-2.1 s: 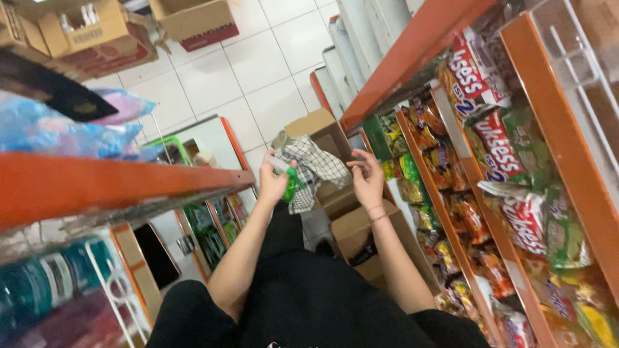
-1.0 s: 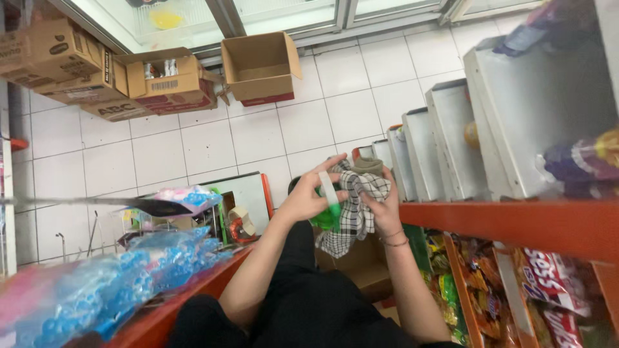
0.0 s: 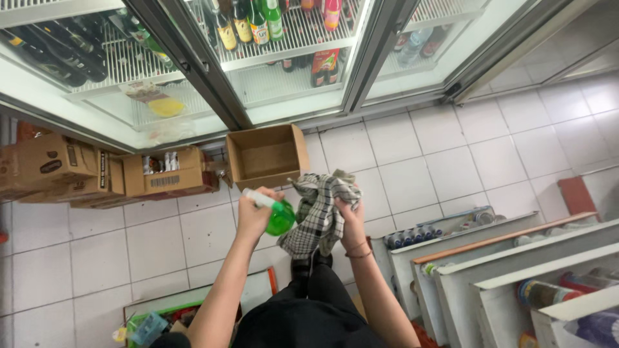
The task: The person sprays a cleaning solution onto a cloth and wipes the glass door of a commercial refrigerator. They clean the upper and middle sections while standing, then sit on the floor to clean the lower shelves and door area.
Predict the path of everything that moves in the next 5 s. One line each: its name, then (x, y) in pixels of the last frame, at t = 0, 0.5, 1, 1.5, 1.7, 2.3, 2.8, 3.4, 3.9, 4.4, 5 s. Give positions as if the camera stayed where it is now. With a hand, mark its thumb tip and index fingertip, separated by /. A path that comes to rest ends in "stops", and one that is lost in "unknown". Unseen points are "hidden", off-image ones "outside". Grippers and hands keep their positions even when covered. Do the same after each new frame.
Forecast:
green spray bottle: (277, 215) (207, 201) (107, 266) outside outside outside outside outside outside outside outside
checkered cloth: (317, 213) (251, 170) (138, 204) outside outside outside (6, 168) stops
olive-brown cloth: (342, 179) (226, 143) (130, 161) hidden hidden hidden hidden hidden hidden hidden hidden
left hand: (275, 202)/(279, 201) (197, 186)/(197, 189) (85, 260)/(90, 264) outside outside outside outside outside outside outside unknown
right hand: (338, 198)/(345, 180) (260, 145)/(260, 130) (131, 178)/(133, 166) outside outside outside (14, 156)/(24, 160) outside outside outside outside

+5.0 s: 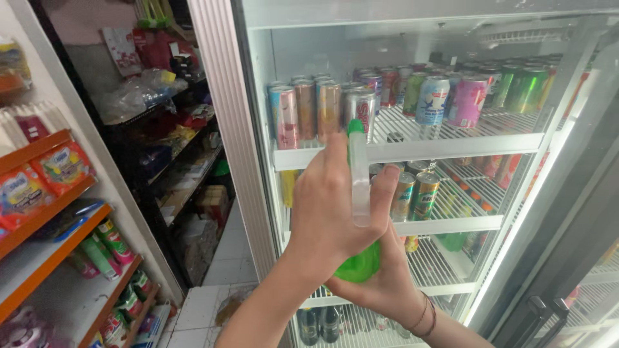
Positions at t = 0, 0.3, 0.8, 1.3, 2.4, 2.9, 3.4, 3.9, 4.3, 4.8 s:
green spray bottle: (358, 246) (413, 231) (532, 255) (466, 324) outside outside outside outside outside outside
left hand: (397, 171)/(355, 152) (474, 158)/(424, 147) outside/(564, 168) (498, 269)/(467, 248) outside outside outside outside outside outside
right hand: (324, 276)/(355, 201) (378, 255)/(410, 199) (494, 268)/(518, 226) (457, 347)/(461, 286) outside outside outside outside outside outside

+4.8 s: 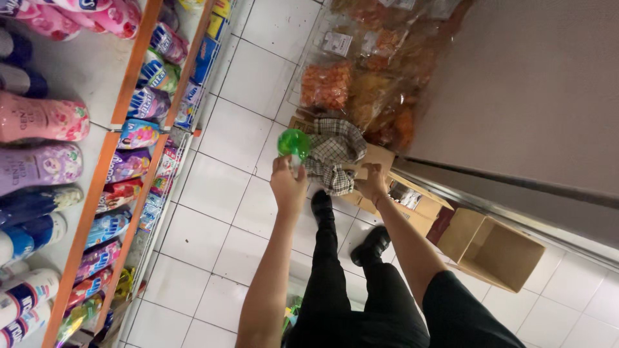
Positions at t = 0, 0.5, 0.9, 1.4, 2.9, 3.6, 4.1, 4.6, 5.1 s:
green spray bottle: (293, 148) (301, 125) (298, 121) (293, 122) (293, 122) hidden hidden hidden hidden
olive-brown cloth: hidden hidden (355, 152) (365, 144) hidden hidden hidden hidden hidden
left hand: (303, 167)/(293, 158) (301, 137)/(296, 121) (306, 132)/(289, 112) (311, 137)/(289, 108) unknown
right hand: (355, 182)/(362, 164) (352, 170)/(355, 153) (358, 164)/(361, 160) (377, 157)/(378, 151) unknown

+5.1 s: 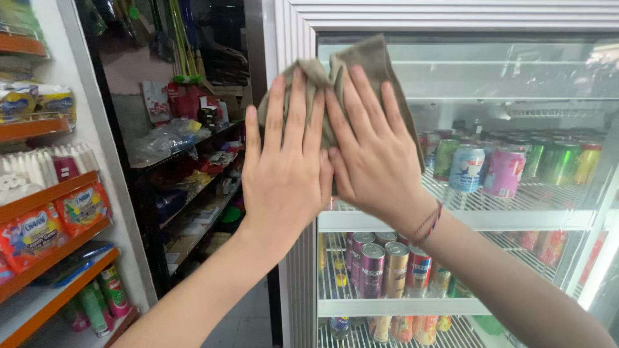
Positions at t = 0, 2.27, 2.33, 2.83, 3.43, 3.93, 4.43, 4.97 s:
olive-brown cloth: (339, 97) outside outside outside (575, 162) (527, 237) (527, 248) (526, 228)
left hand: (325, 145)/(315, 83) outside outside outside (554, 182)/(559, 140) (495, 256)/(492, 233) (490, 256)/(492, 251) (530, 248)/(518, 211)
right hand: (330, 147)/(329, 85) outside outside outside (567, 186)/(585, 147) (521, 266)/(532, 221) (512, 267)/(522, 221) (513, 243)/(521, 202)

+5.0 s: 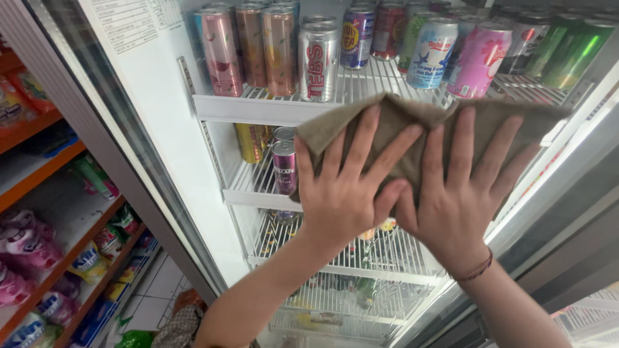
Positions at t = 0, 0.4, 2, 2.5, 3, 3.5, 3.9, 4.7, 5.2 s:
olive-brown cloth: (421, 150) (375, 69) (240, 93) (249, 229) (197, 140) (245, 264) (255, 268) (316, 244) (340, 262)
left hand: (409, 175)/(413, 124) (348, 78)/(358, 25) (230, 85)/(212, 28) (236, 240)/(229, 215) (183, 152)/(171, 109) (236, 270)/(231, 250) (248, 276)/(244, 252) (308, 255)/(301, 231) (332, 265)/(329, 244)
right hand: (402, 167)/(438, 114) (374, 90)/(414, 31) (244, 99)/(264, 49) (250, 244)/(258, 221) (192, 154)/(204, 113) (246, 272)/(253, 256) (260, 279)/(268, 259) (323, 255)/(329, 234) (348, 277)/(355, 255)

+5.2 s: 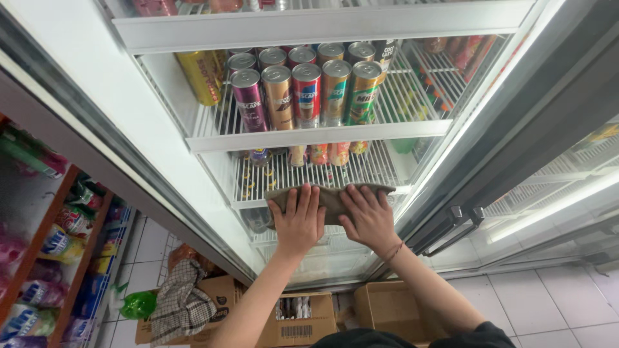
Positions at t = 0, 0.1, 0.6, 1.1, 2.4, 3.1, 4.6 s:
olive-brown cloth: (330, 202) (342, 190) (381, 156) (388, 189) (443, 156) (397, 188) (360, 197)
left hand: (321, 207)/(314, 186) (334, 193)/(328, 170) (377, 163)/(376, 131) (381, 192)/(383, 166) (476, 164)/(504, 142) (419, 200)/(423, 178) (344, 204)/(340, 186)
right hand: (341, 216)/(344, 192) (351, 201)/(355, 176) (384, 177)/(390, 140) (395, 198)/(396, 175) (462, 178)/(486, 157) (408, 213)/(428, 188) (358, 216)/(377, 196)

